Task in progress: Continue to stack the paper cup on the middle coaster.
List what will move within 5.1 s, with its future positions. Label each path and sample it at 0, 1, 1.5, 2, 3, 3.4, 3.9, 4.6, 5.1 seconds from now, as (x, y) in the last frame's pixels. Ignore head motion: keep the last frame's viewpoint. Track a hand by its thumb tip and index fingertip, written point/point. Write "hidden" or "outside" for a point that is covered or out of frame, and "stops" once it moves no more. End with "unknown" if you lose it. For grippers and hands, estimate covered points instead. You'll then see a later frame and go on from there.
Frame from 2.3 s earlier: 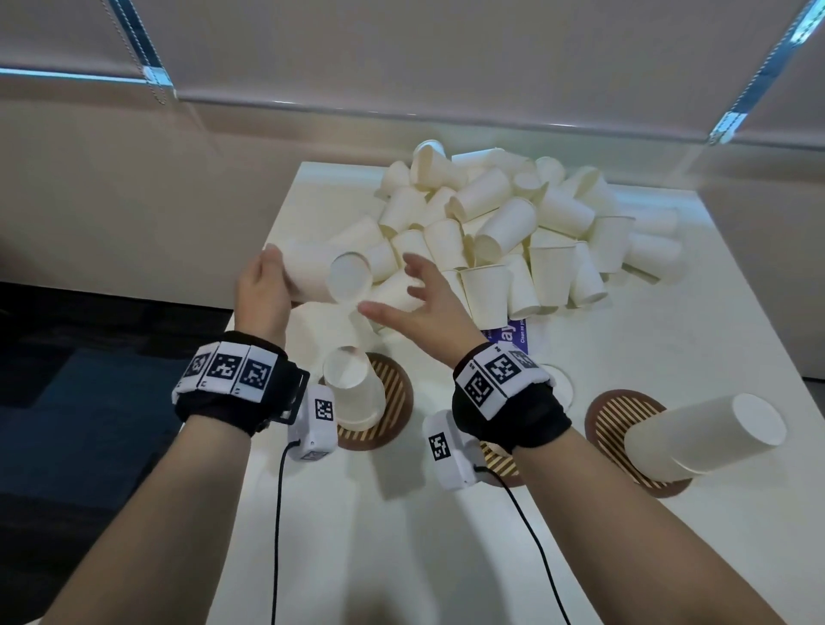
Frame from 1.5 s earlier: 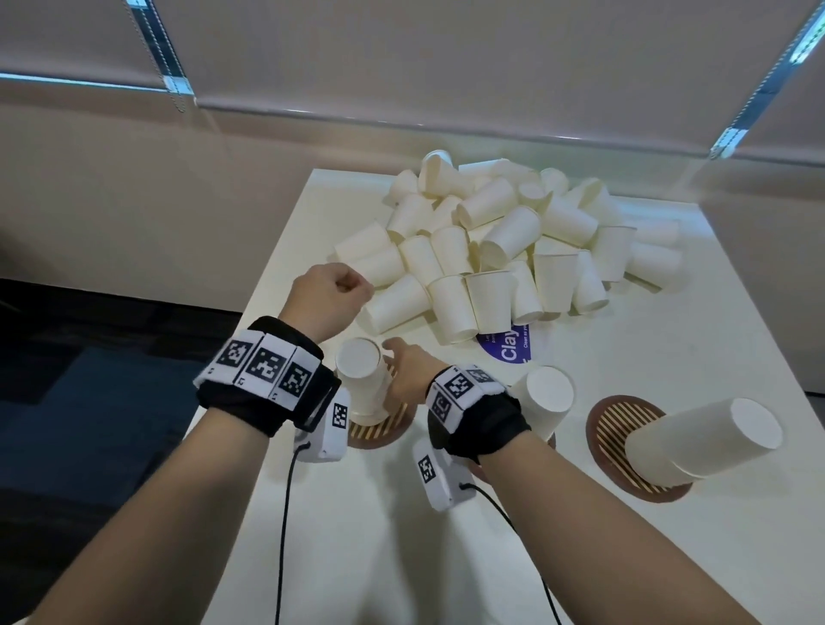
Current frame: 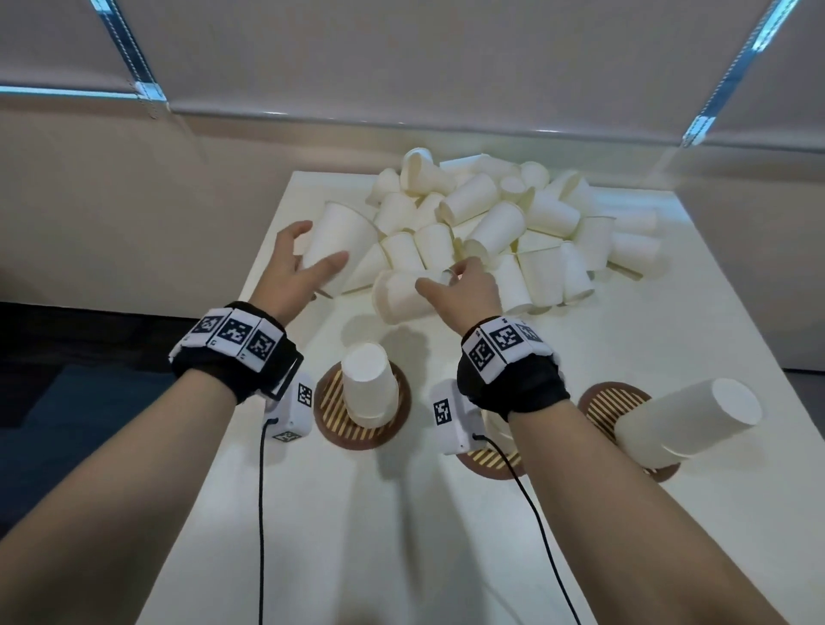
white paper cup: (338, 241) (549, 231) (568, 367) hidden hidden hidden hidden hidden hidden
white paper cup: (406, 295) (645, 258) (559, 324) (520, 389) (522, 400) (522, 400) (522, 400) (522, 400) hidden
white paper cup: hidden hidden hidden hidden (473, 287) (476, 295) (487, 271) (559, 313) (539, 355)
white paper cup: (536, 274) (536, 274) (536, 274) (536, 274) (536, 274) (536, 274) (538, 282) (536, 359) hidden
left hand: (344, 251)/(311, 223) (497, 201)/(513, 251) (512, 319)/(517, 349) (457, 361)/(455, 333) (496, 300)/(463, 257) (494, 301)/(462, 258) (497, 269)/(449, 236) (596, 313)/(577, 269) (571, 377)/(564, 333)
right hand: (421, 280)/(452, 267) (715, 247)/(676, 251) (559, 316)/(586, 279) (496, 391)/(512, 340) (536, 312)/(542, 287) (544, 280)/(538, 235) (591, 249)/(581, 259) (576, 323)/(568, 338) (666, 417)/(668, 376)

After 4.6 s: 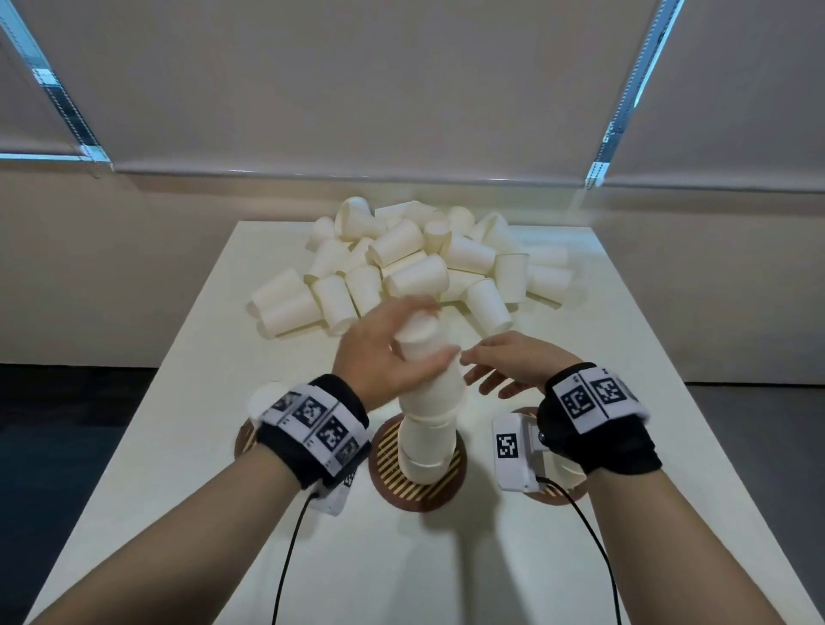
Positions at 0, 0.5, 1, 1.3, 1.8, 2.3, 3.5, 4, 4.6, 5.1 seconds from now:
white paper cup: (425, 348) (432, 387) (425, 380) (425, 380) (425, 380) (425, 380) (425, 380) (425, 380) (425, 380) hidden
white paper cup: (422, 323) (422, 323) (422, 323) (422, 323) (422, 323) (422, 323) (425, 327) (396, 281) (435, 286) (438, 328)
white paper cup: (418, 278) (418, 278) (418, 278) (418, 278) (418, 278) (418, 278) (419, 286) (463, 264) (472, 313) (437, 363)
left hand: (454, 347)/(442, 308) (461, 406)/(455, 365) (425, 334)/(401, 308) (298, 432)/(296, 374) (312, 408)/(314, 370) (354, 373)/(334, 339) (429, 343)/(397, 315) (382, 279)/(369, 272) (457, 265)/(416, 237) (469, 321)/(449, 280)
right hand: (463, 355)/(461, 369) (552, 438)/(562, 399) (564, 412)/(558, 391) (547, 399)/(549, 378) (546, 416)/(542, 385) (515, 368)/(521, 327) (431, 281)/(436, 289) (495, 253)/(489, 247) (483, 264)/(450, 277) (473, 319)/(469, 325)

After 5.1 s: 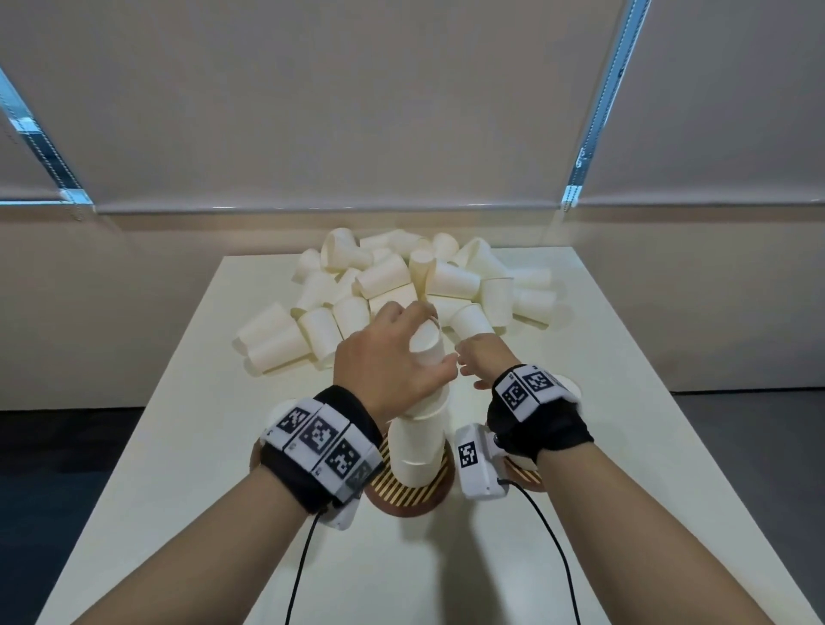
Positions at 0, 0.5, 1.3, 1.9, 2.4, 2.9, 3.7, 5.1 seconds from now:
white paper cup: (425, 361) (416, 407) (410, 408) (410, 408) (410, 408) (410, 408) hidden hidden
white paper cup: (321, 334) (321, 334) (321, 334) (330, 347) (329, 301) (359, 291) hidden hidden
white paper cup: hidden (399, 326) (399, 326) (390, 335) (386, 311) (393, 281) (403, 392) (403, 396)
white paper cup: hidden hidden hidden hidden hidden hidden (281, 384) (318, 327)
white paper cup: hidden hidden hidden hidden hidden hidden (368, 348) (386, 361)
left hand: (456, 354)/(433, 313) (451, 391)/(449, 375) (324, 316)/(313, 303) (331, 326)/(321, 321) (310, 278)/(307, 288) (344, 274)/(356, 303) (261, 410)/(280, 378) (307, 297)/(298, 308)
right hand: (461, 348)/(457, 352) (435, 343)/(432, 348) (422, 309)/(415, 301) (400, 349)/(402, 316) (391, 327)/(403, 302) (390, 284)/(401, 255) (359, 372)/(372, 306) (399, 347)/(396, 348)

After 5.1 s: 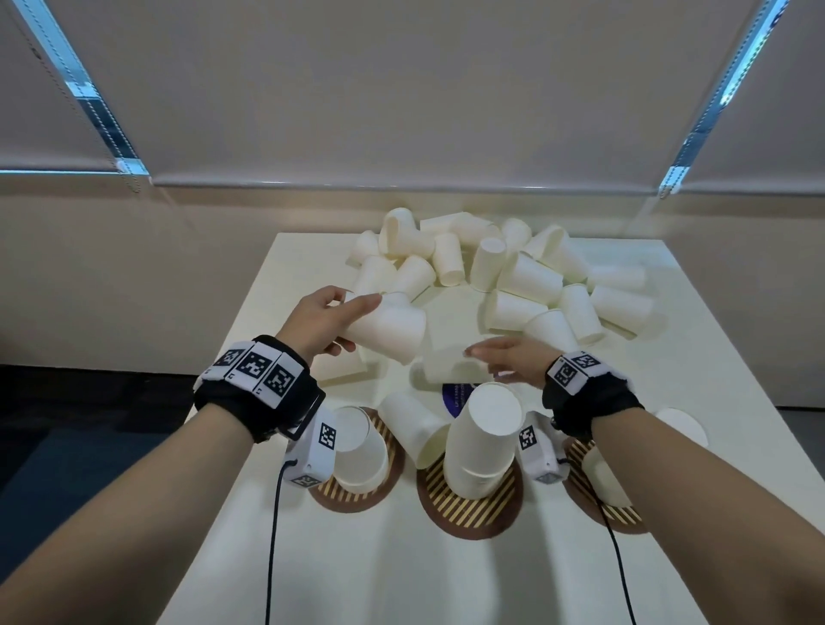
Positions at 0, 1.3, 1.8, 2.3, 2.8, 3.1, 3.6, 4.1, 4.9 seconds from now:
white paper cup: (387, 329) (745, 376) (670, 445) (711, 447) stops
white paper cup: (454, 366) (711, 418) hidden hidden hidden hidden hidden hidden hidden
white paper cup: (412, 428) (412, 428) (412, 428) (412, 428) (435, 368) (462, 286) (487, 315) (496, 324) (553, 315)
white paper cup: (338, 366) (338, 366) (338, 366) (338, 366) (338, 366) (343, 373) (351, 384) (353, 341) (535, 375)
left hand: (375, 293)/(362, 303) (769, 384)/(730, 293) (641, 423)/(649, 402) (424, 402)/(423, 386) (411, 352)/(411, 344) (414, 273)/(439, 264) (337, 366)/(368, 356) (362, 308)/(340, 323) (467, 317)/(469, 346)
right hand: (470, 353)/(464, 352) (677, 410)/(673, 334) (623, 460)/(669, 403) (546, 377)/(527, 370) (533, 370)/(514, 356) (485, 347)/(484, 280) (480, 358)/(497, 307) (494, 368)/(498, 317) (500, 323)/(525, 244)

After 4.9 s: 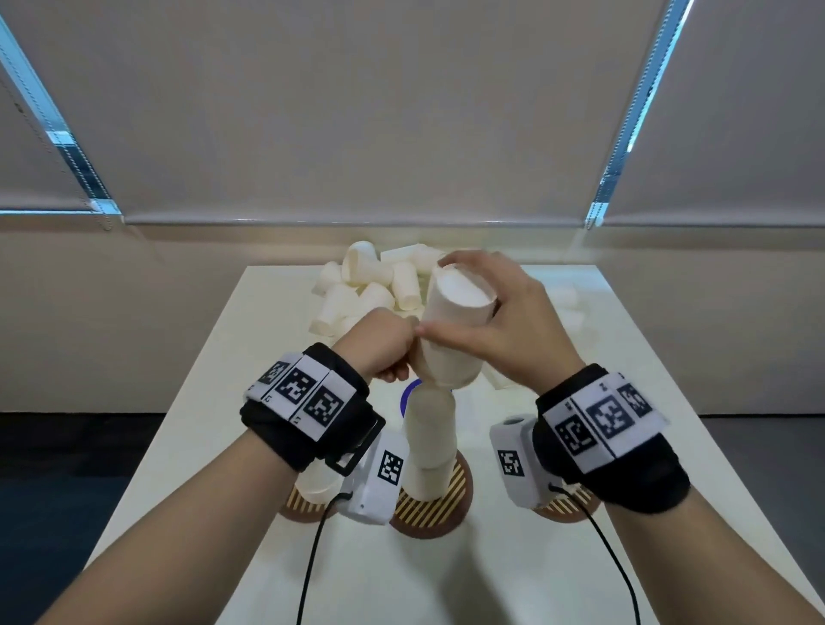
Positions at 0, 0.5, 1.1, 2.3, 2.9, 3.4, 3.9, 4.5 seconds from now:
white paper cup: (455, 316) (428, 411) (433, 419) (433, 419) (433, 419) (433, 419) hidden hidden
white paper cup: (359, 344) (359, 344) (359, 344) (392, 328) (440, 305) (429, 309) (437, 440) (436, 398)
white paper cup: hidden (465, 328) (465, 328) (468, 340) (479, 297) (437, 348) hidden hidden
left hand: (407, 329)/(407, 352) (411, 385)/(411, 399) (362, 311)/(355, 312) (408, 315)/(366, 313) (440, 333)/(438, 287) (461, 290)/(437, 264) (468, 444)/(461, 393) (519, 343)/(524, 347)
right hand: (416, 324)/(438, 264) (397, 443)/(411, 363) (479, 308)/(482, 304) (488, 312)/(490, 328) (500, 279)/(486, 281) (465, 327)/(451, 346) (561, 345)/(531, 342) (613, 359)/(600, 356)

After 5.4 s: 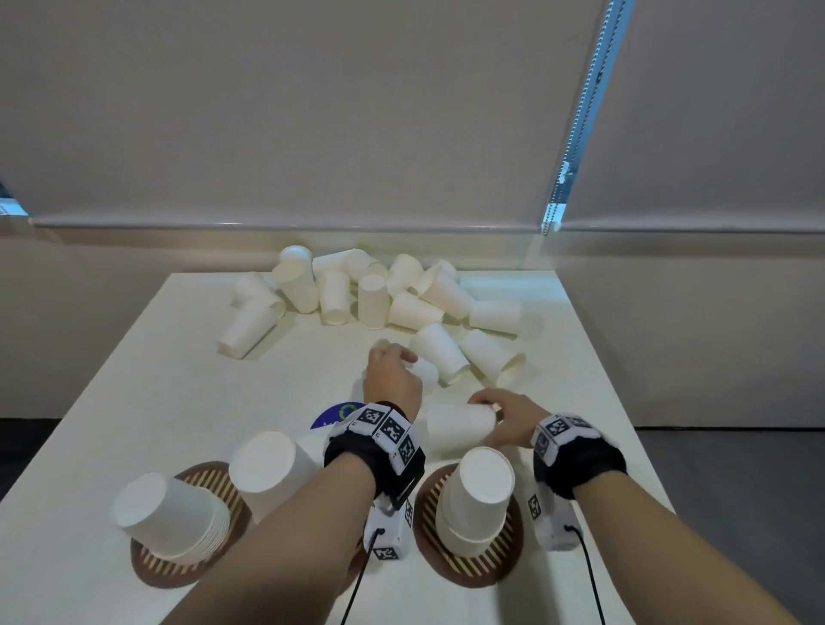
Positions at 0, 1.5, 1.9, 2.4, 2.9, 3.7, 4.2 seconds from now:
white paper cup: (415, 376) (482, 487) stops
white paper cup: (440, 352) (440, 352) (440, 352) (448, 368) (428, 390) (485, 357) (502, 395)
white paper cup: (491, 356) (491, 356) (491, 356) (480, 347) (506, 375) (501, 367) (510, 448)
left hand: (396, 371)/(409, 358) (425, 361)/(418, 368) (431, 339)/(420, 325) (454, 362)/(427, 341) (447, 379)/(410, 352) (500, 396)/(478, 312) (534, 375)/(514, 336)
right hand: (482, 446)/(467, 407) (504, 374)/(511, 372) (495, 357)/(489, 350) (477, 367)/(480, 363) (517, 352)/(518, 346) (483, 360)/(479, 347) (549, 389)/(543, 406)

